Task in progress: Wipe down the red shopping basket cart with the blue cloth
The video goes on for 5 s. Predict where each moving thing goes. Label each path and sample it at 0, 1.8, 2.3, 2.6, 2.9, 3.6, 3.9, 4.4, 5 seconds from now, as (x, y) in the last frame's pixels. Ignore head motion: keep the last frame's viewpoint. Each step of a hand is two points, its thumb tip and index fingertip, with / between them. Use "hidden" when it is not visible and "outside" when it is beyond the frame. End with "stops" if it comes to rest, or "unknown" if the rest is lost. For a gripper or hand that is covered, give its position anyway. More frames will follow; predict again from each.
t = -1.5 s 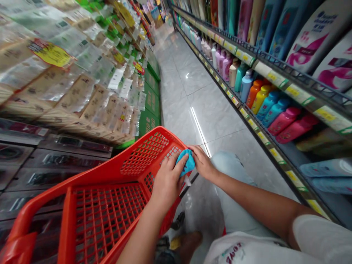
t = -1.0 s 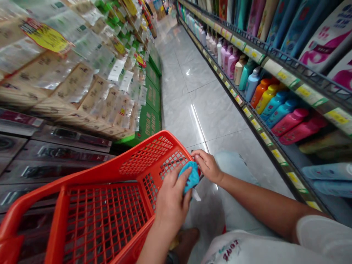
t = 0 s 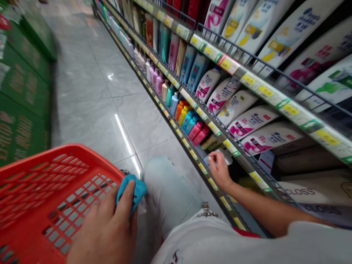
blue cloth: (133, 191) hidden (132, 191) (126, 209) (112, 245) (122, 261) outside (110, 188) (136, 213)
red shopping basket cart: (39, 213) (39, 213) (39, 213) (35, 234) hidden hidden hidden hidden hidden

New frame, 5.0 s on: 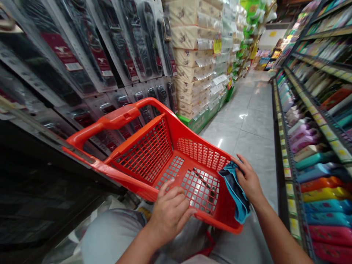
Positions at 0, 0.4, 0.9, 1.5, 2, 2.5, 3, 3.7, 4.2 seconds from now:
blue cloth: (235, 189) (239, 212) (242, 216) (221, 188) (208, 164) (206, 196) (175, 234) (194, 128) (160, 134)
red shopping basket cart: (171, 169) (171, 178) (178, 173) (185, 163) (182, 184) (183, 208) (179, 222) (175, 187) (169, 174)
left hand: (193, 208)/(188, 211) (187, 227)/(181, 235) (183, 204)/(176, 214) (203, 237)/(200, 240) outside outside (167, 227)/(165, 211) (133, 147)/(116, 131) (132, 142)/(121, 133)
right hand: (237, 169)/(230, 160) (242, 186)/(232, 177) (249, 194)/(239, 182) (226, 166)/(217, 159) (216, 150)/(209, 145) (202, 180)/(196, 171) (187, 231)/(181, 199) (200, 133)/(193, 122) (168, 139)/(156, 125)

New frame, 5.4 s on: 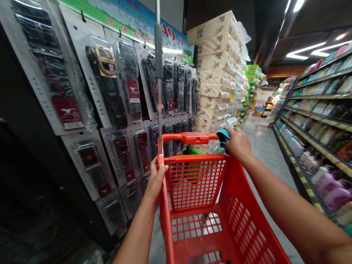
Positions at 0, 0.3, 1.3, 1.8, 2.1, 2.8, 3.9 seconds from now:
blue cloth: (223, 136) (196, 134) (167, 167) (180, 161) (227, 160) (178, 180) (196, 178)
red shopping basket cart: (203, 209) (203, 208) (207, 209) (207, 213) (206, 215) (207, 218) (213, 228)
left hand: (165, 164)/(159, 156) (166, 164)/(160, 157) (157, 161)/(165, 157) (165, 159)/(164, 155) (170, 162)/(164, 155) stops
right hand: (228, 140)/(224, 129) (198, 136)/(191, 129) (176, 177)/(159, 172) (185, 170)/(173, 161) (228, 163)/(222, 153) (181, 191)/(180, 191) (199, 187)/(199, 189)

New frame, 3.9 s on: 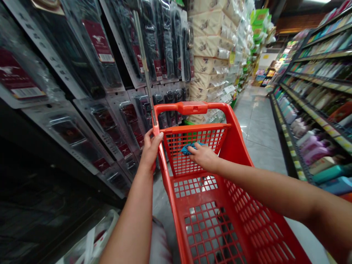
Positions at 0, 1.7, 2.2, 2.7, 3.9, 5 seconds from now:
blue cloth: (190, 149) (205, 151) hidden hidden (192, 175) (174, 184)
right hand: (193, 157)/(193, 158) (205, 156)/(209, 148) unknown

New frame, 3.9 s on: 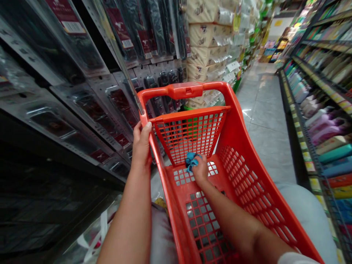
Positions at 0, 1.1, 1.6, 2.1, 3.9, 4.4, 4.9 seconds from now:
blue cloth: (191, 161) (174, 171) (175, 184) hidden hidden (185, 196) (188, 201)
red shopping basket cart: (203, 176) (203, 175) (201, 177) (202, 182) (205, 180) (214, 178) (212, 172)
left hand: (149, 123)/(146, 121) (150, 122)/(148, 122) (150, 123)/(148, 121) (149, 123)/(146, 121) (156, 138)/(146, 127) (169, 187)/(162, 168) (166, 187)/(157, 170)
right hand: (196, 165)/(192, 161) (174, 178)/(168, 172) (175, 188)/(172, 178) unknown

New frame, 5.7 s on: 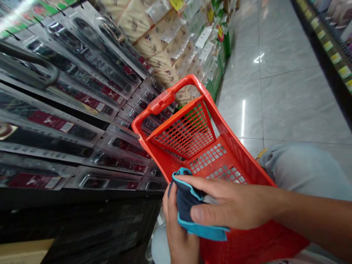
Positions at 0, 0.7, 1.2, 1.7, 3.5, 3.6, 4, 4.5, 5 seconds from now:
blue cloth: (193, 208) (200, 207) (192, 183) hidden hidden hidden (256, 221) (268, 231) (234, 224)
red shopping basket cart: (209, 161) (210, 164) (205, 159) (205, 158) (210, 165) (207, 165) (204, 166) (208, 166) (212, 160)
left hand: (193, 208)/(173, 184) (192, 197)/(200, 193) (196, 193)/(199, 190) unknown
right hand: (193, 215)/(176, 184) (248, 167)/(229, 158) (243, 167)/(224, 160) (244, 166)/(224, 158) (248, 159)/(230, 155) (248, 162)/(229, 157) (250, 161)/(233, 158) (258, 176)/(238, 171) (242, 159)/(240, 161)

